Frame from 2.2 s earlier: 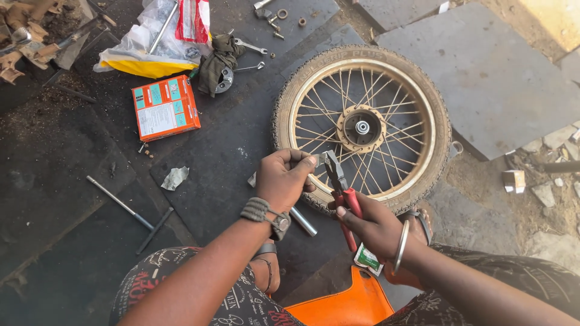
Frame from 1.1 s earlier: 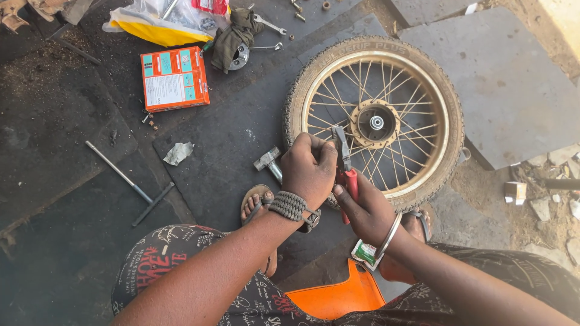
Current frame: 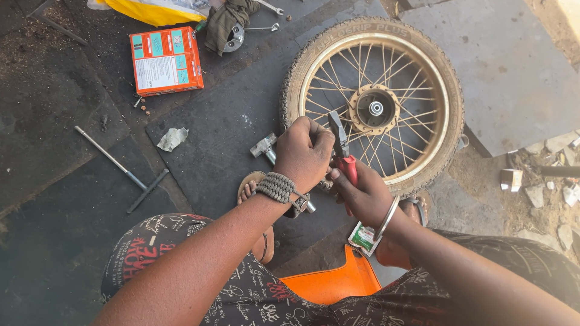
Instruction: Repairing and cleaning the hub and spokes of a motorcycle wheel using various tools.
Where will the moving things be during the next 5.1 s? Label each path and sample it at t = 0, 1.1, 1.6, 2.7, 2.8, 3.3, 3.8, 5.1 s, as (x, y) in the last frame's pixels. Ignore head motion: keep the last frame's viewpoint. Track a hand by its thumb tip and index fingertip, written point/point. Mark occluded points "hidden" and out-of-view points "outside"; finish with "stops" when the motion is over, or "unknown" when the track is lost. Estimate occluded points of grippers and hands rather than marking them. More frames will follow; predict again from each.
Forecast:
red-handled pliers: (345, 158) (349, 183) (351, 184) (359, 166) (359, 167) stops
small flat metal piece: (329, 128) (313, 136) (324, 145) (334, 129) (335, 128) (333, 131) (336, 137) (335, 140)
left hand: (330, 133)/(325, 139) (314, 125)/(317, 124) (326, 134)/(327, 138) (334, 137)/(332, 141) (335, 138)/(332, 142) (332, 138)/(330, 143) (336, 146)/(332, 151) (337, 153)/(334, 157)
right hand: (331, 174)/(333, 176) (348, 203)/(346, 199) (351, 204)/(351, 204) (352, 187)/(350, 173) (351, 187)/(351, 174) (350, 188)/(353, 176) (347, 188)/(348, 182) (340, 190)/(350, 189)

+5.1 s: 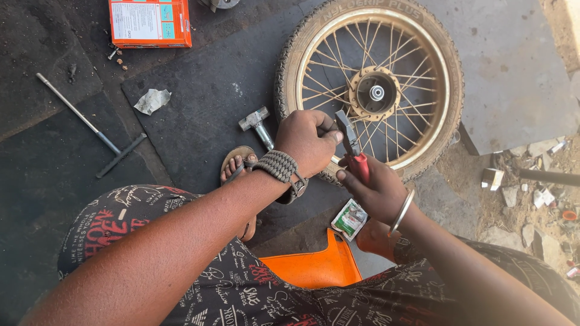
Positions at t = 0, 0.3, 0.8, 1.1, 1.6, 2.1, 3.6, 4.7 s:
red-handled pliers: (355, 154) (357, 148) (344, 112) (264, 97) (224, 119) (233, 113) (233, 115) (231, 119)
small flat metal piece: (338, 120) (347, 110) (358, 72) (294, 84) (239, 94) (249, 88) (250, 105) (249, 106)
steel hammer: (266, 139) (266, 139) (266, 139) (266, 139) (273, 148) (274, 158) (292, 141) (302, 148)
left hand: (340, 134)/(335, 138) (338, 136)/(336, 137) (328, 170)/(318, 143) (254, 130)/(244, 121) (220, 137)/(214, 139) (228, 129)/(223, 131) (219, 127)/(217, 126) (219, 129)/(216, 124)
right hand: (338, 174)/(347, 173) (339, 165)/(348, 177) (333, 110)/(307, 127) (254, 106)/(247, 115) (279, 184)/(289, 166) (278, 187)/(290, 169) (259, 138)/(263, 136) (262, 138)/(267, 135)

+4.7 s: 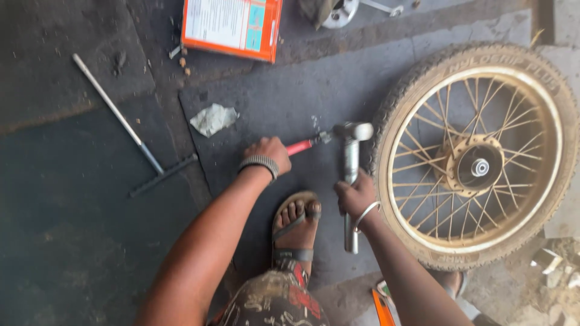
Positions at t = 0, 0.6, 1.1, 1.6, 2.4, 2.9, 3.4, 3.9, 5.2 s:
red-handled pliers: (299, 147) (296, 150) (294, 151) (325, 161) (322, 176) (336, 179) outside outside (335, 157)
small flat metal piece: (325, 137) (322, 141) (321, 138) (345, 122) (317, 141) (323, 140) outside outside (535, 276)
steel hammer: (352, 172) (367, 176) (350, 200) outside stops
left hand: (283, 158)/(277, 147) (280, 160)/(274, 153) (282, 168)/(274, 161) (317, 198)/(306, 173) (314, 150)/(315, 152) (312, 144)/(313, 147) outside outside (536, 293)/(516, 275)
right hand: (336, 185)/(342, 182) (340, 188)/(349, 182) (341, 220)/(355, 208) (327, 188)/(329, 172) (312, 201)/(314, 189) (329, 192)/(329, 178) outside/(540, 309) outside (309, 185)/(315, 181)

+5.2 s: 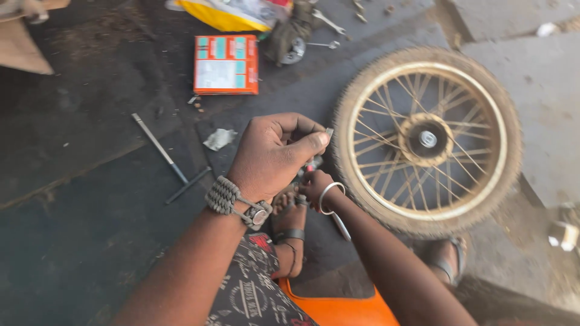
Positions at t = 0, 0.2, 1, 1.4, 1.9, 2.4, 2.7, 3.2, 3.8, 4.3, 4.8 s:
red-handled pliers: (312, 166) (250, 144) (542, 239) (566, 253) (516, 245) (524, 248) (425, 229) (310, 147) (349, 191) outside (363, 206)
small flat metal piece: (328, 133) (293, 111) (432, 163) (452, 173) (450, 173) (440, 151) (369, 91) (306, 84) (341, 98) (471, 213) (361, 105)
left hand: (326, 137)/(328, 139) (290, 115)/(292, 117) (427, 160)/(426, 155) (441, 174)/(445, 169) (441, 171)/(447, 169) (434, 147)/(441, 144) (361, 87)/(365, 77) (290, 80)/(296, 71) (331, 93)/(334, 84) (445, 203)/(447, 181) (343, 100)/(348, 85)
right hand: (295, 187)/(302, 186) (287, 166)/(291, 162) (458, 234)/(444, 235) (459, 255)/(446, 251) (461, 270)/(454, 252) (427, 260)/(433, 250) (350, 229)/(348, 220) (315, 208)/(319, 192) (330, 222)/(329, 205) (362, 211)/(365, 201) (325, 243)/(342, 218)

